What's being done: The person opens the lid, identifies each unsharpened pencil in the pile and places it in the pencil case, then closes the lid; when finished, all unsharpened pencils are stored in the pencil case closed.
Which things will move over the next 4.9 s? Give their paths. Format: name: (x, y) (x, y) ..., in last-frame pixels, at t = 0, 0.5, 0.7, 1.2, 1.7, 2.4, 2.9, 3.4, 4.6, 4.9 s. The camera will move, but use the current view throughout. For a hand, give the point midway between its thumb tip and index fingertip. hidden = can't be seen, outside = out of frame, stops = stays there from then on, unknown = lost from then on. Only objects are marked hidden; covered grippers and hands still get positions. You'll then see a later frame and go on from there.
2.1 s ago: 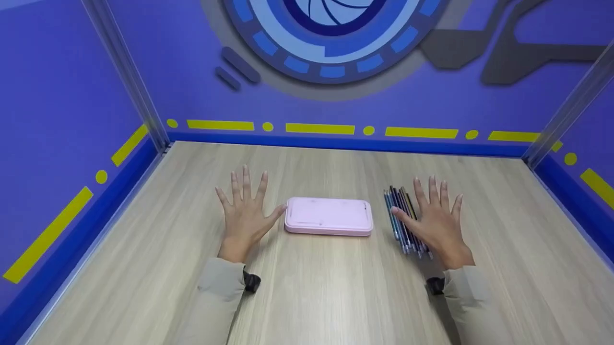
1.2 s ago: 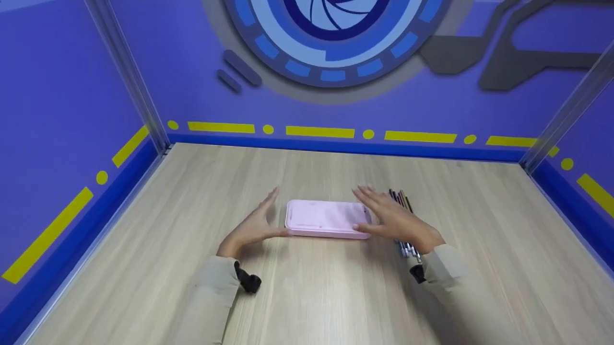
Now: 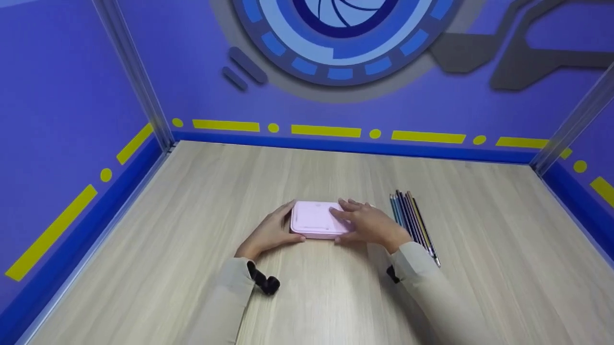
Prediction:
pink pencil case: (332, 219) (332, 220) (333, 220) (335, 222) (335, 222) (337, 221) (338, 216) (337, 214) (337, 209) (337, 207)
right hand: (336, 228) (335, 227) (336, 227) (344, 226) (362, 216) (368, 208) (377, 195) (378, 188) stops

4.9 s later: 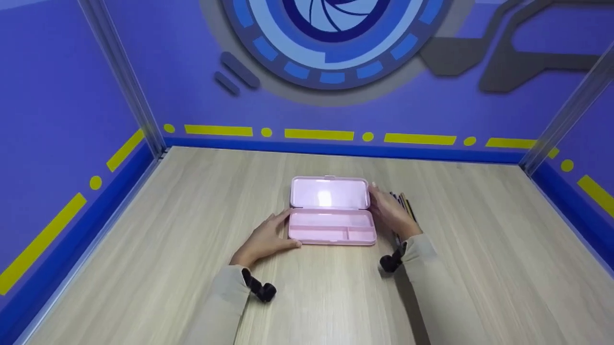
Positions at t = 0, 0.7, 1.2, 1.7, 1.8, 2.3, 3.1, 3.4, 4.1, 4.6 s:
black unsharpened pencil: (419, 228) (419, 228) (419, 228) (419, 228) (421, 232) (422, 231) (425, 230) (425, 229) (418, 216) (399, 203)
right hand: (371, 187) (395, 196) (416, 213) (420, 226) (420, 228) (422, 230) (422, 228) (422, 227) (417, 216) (402, 208)

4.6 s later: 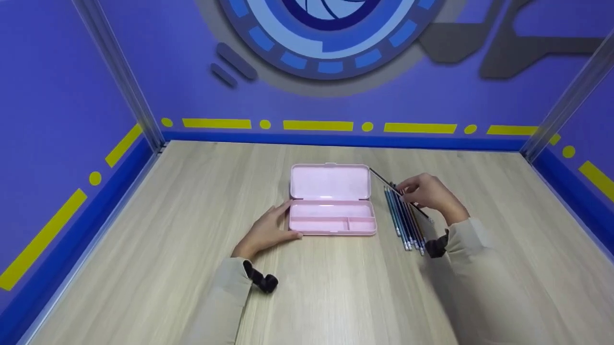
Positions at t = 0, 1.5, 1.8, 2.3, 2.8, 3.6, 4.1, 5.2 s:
black unsharpened pencil: (399, 193) (338, 195) (337, 197) (335, 201) (331, 216) stops
right hand: (402, 197) (341, 200) (338, 202) (338, 205) (340, 205) (380, 202) (408, 206) (419, 215)

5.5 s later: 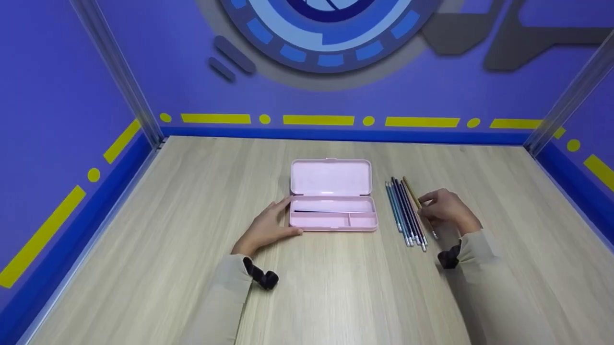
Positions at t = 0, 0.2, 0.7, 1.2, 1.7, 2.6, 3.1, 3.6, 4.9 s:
yellow unsharpened pencil: (420, 208) (420, 205) (410, 195) (389, 185) (358, 185) (332, 210) stops
right hand: (421, 210) (421, 209) (416, 199) (393, 191) (367, 193) (357, 200) (387, 199) (411, 204) (417, 212)

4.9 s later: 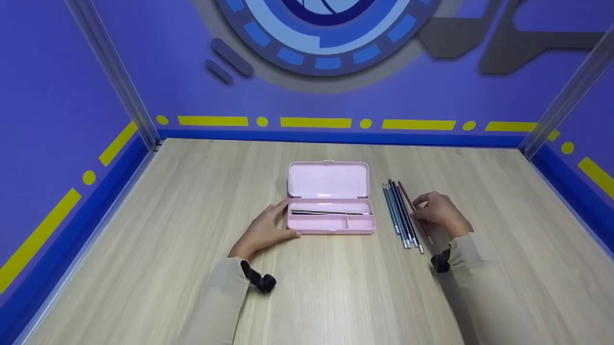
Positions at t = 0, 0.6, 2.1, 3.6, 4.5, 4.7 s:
red unsharpened pencil: (415, 213) (416, 207) (345, 196) (330, 209) stops
right hand: (415, 214) (416, 209) (353, 201) (371, 200) (408, 209) (411, 210)

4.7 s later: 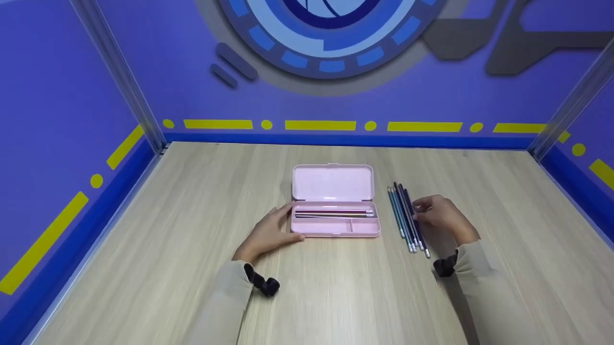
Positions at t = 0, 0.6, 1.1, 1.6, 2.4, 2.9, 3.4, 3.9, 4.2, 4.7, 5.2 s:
dark purple unsharpened pencil: (417, 222) (419, 221) (418, 216) (402, 196) (363, 188) (347, 191) (332, 203) (335, 212) stops
right hand: (416, 213) (416, 214) (414, 209) (399, 193) (359, 188) (342, 193) (340, 196) (349, 199) (361, 202) (365, 206) (385, 205)

